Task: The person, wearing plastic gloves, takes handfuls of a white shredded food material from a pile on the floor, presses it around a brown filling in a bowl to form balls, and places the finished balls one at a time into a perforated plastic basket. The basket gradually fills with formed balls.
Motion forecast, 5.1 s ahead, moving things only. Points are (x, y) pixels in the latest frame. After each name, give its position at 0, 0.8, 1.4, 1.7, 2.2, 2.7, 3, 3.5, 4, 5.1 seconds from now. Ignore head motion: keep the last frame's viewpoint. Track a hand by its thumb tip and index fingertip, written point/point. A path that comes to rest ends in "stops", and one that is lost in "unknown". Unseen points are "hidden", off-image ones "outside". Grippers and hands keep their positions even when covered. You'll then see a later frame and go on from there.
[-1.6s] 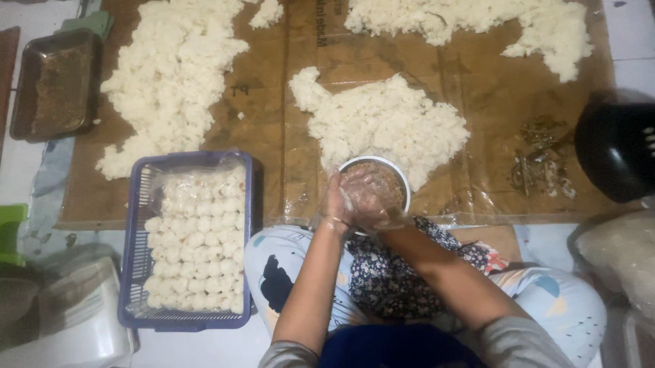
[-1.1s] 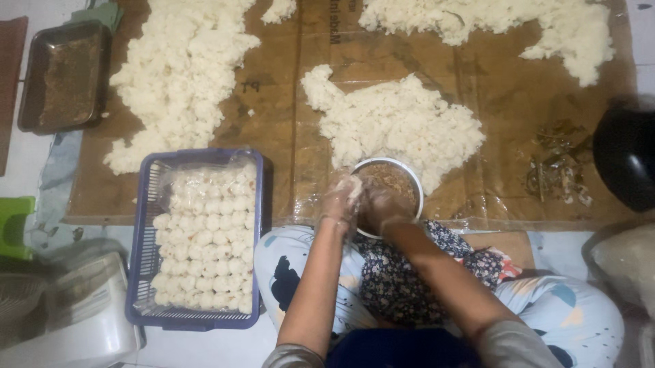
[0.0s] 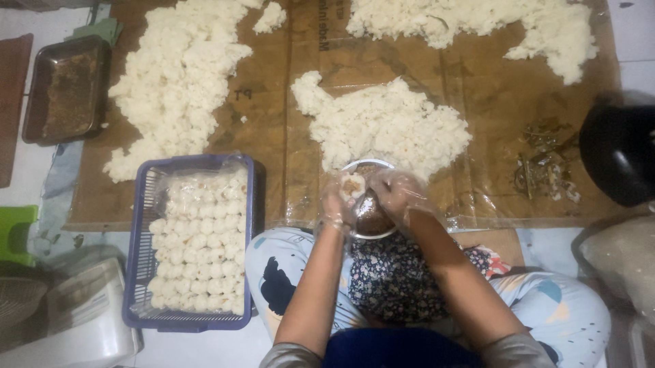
white filled rice ball: (353, 185) (361, 189) (364, 193) (357, 183) (368, 194) (281, 180) (168, 214) hidden hidden hidden
white filled rice ball: hidden hidden hidden hidden hidden hidden hidden hidden (441, 170) (346, 193)
left hand: (344, 179)/(348, 173) (346, 168)/(365, 174) (360, 172)/(362, 170) (350, 169)/(360, 175) (370, 174)/(372, 179) (289, 179)/(279, 176) (185, 200)/(180, 197) (225, 181)/(218, 179) (352, 174)/(350, 171) (338, 180)/(346, 177)
right hand: (375, 184)/(370, 187) (364, 177)/(360, 165) (365, 190)/(359, 177) (388, 180)/(379, 169) (373, 197)/(362, 186) (439, 165)/(436, 158) (448, 182)/(445, 175) (437, 189)/(434, 183) (436, 178)/(434, 174) (360, 196)/(363, 190)

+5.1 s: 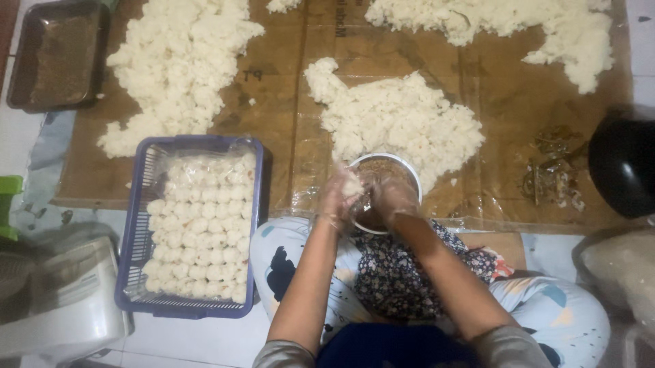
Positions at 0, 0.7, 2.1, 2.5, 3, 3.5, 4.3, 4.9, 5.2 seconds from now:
white filled rice ball: (351, 186) (355, 181) (368, 186) (370, 171) (378, 182) (380, 193) (158, 200) hidden hidden
left hand: (344, 173)/(351, 170) (353, 175)/(356, 168) (353, 166)/(370, 176) (358, 158)/(370, 164) (372, 159)/(368, 172) (374, 172)/(383, 177) (161, 181)/(166, 182) (201, 177)/(189, 179) (308, 158)/(299, 155)
right hand: (369, 190)/(372, 184) (363, 198)/(370, 200) (362, 179)/(369, 172) (377, 175)/(368, 158) (398, 179)/(394, 173) (397, 185)/(400, 186) (467, 181)/(474, 180) (451, 183)/(456, 182) (436, 183)/(438, 185)

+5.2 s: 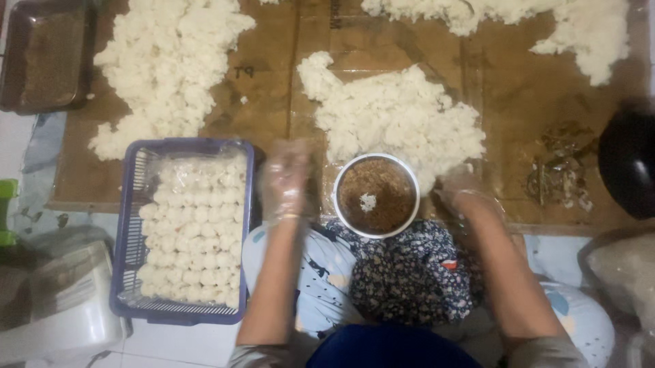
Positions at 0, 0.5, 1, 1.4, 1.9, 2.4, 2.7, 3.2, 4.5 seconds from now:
white filled rice ball: (450, 178) (359, 186) (355, 180) (367, 186) (366, 173) (368, 183) (372, 180) (372, 181) (175, 198)
left hand: (303, 158)/(294, 155) (351, 167)/(363, 170) (352, 174)/(348, 173) (363, 177)/(367, 165) (354, 164)/(364, 163) (348, 154)/(370, 168) (358, 162)/(380, 168) (366, 155)/(371, 164) (190, 184)/(174, 188)
right hand: (438, 181)/(439, 182) (354, 192)/(357, 185) (369, 208)/(379, 203) (377, 180)/(367, 179) (390, 175)/(380, 170) (367, 183)/(363, 172) (374, 172)/(371, 157) (373, 183)/(366, 171) (446, 164)/(441, 155)

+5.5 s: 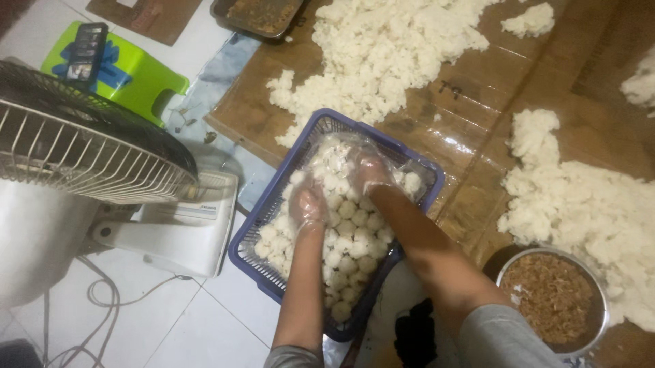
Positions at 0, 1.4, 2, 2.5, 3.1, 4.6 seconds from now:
white filled rice ball: hidden hidden hidden hidden (610, 302) (501, 251)
left hand: (319, 181)/(311, 172) (533, 260)/(530, 231) (530, 235)/(517, 215) (473, 193)/(496, 204) (470, 195)/(490, 189) (489, 216)/(503, 226)
right hand: (353, 166)/(353, 156) (594, 288)/(604, 282) (587, 288)/(599, 276) (601, 281)/(611, 275) (579, 303)/(600, 290) (528, 274)/(536, 257)

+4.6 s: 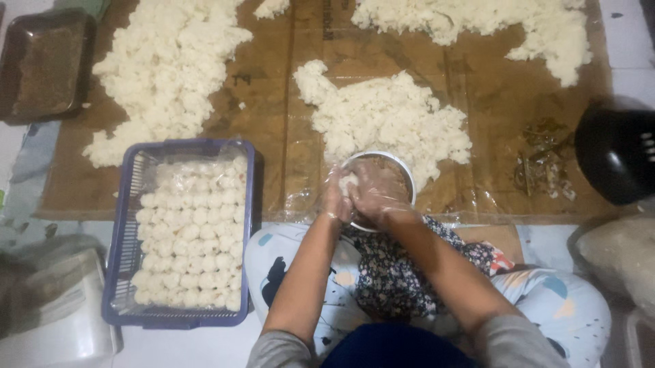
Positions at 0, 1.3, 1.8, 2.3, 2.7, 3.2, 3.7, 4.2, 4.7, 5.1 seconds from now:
white filled rice ball: (348, 184) (355, 180) (349, 191) (361, 187) (351, 193) (355, 192) (262, 174) (227, 182) hidden hidden
left hand: (335, 163)/(352, 166) (345, 170)/(356, 161) (334, 167)/(355, 169) (351, 166)/(354, 165) (350, 172)/(353, 167) (347, 174)/(360, 182) (271, 170)/(272, 167) (240, 175)/(234, 183) (333, 166)/(329, 167) (326, 172)/(330, 172)
right hand: (355, 187)/(357, 172) (383, 187)/(371, 174) (343, 182)/(336, 181) (363, 163)/(362, 167) (350, 189)/(347, 180) (369, 183)/(355, 171) (398, 190)/(389, 191) (456, 167)/(467, 150) (444, 164)/(442, 158) (431, 188)/(430, 174)

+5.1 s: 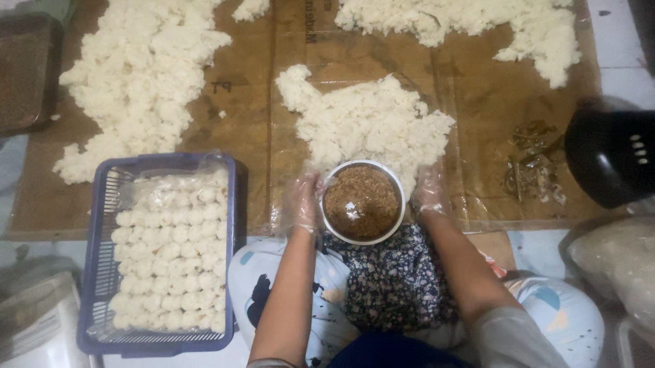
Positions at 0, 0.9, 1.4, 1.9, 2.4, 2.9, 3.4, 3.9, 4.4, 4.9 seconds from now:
white filled rice ball: (426, 176) (333, 190) (334, 190) (344, 198) (339, 196) (345, 190) (338, 199) (343, 196) (177, 197) hidden
left hand: (313, 177)/(317, 177) (321, 172)/(337, 174) (335, 183)/(336, 177) (342, 185)/(347, 172) (330, 177)/(344, 177) (336, 175)/(347, 175) (331, 177)/(340, 183) (343, 178)/(351, 174) (196, 195)/(183, 189) (223, 172)/(213, 176)
right hand: (421, 190)/(420, 176) (336, 186)/(332, 182) (355, 202)/(356, 201) (345, 182)/(350, 186) (339, 194)/(326, 190) (351, 180)/(346, 180) (337, 197)/(328, 181) (420, 162)/(419, 160) (432, 170)/(438, 161) (434, 172)/(434, 172)

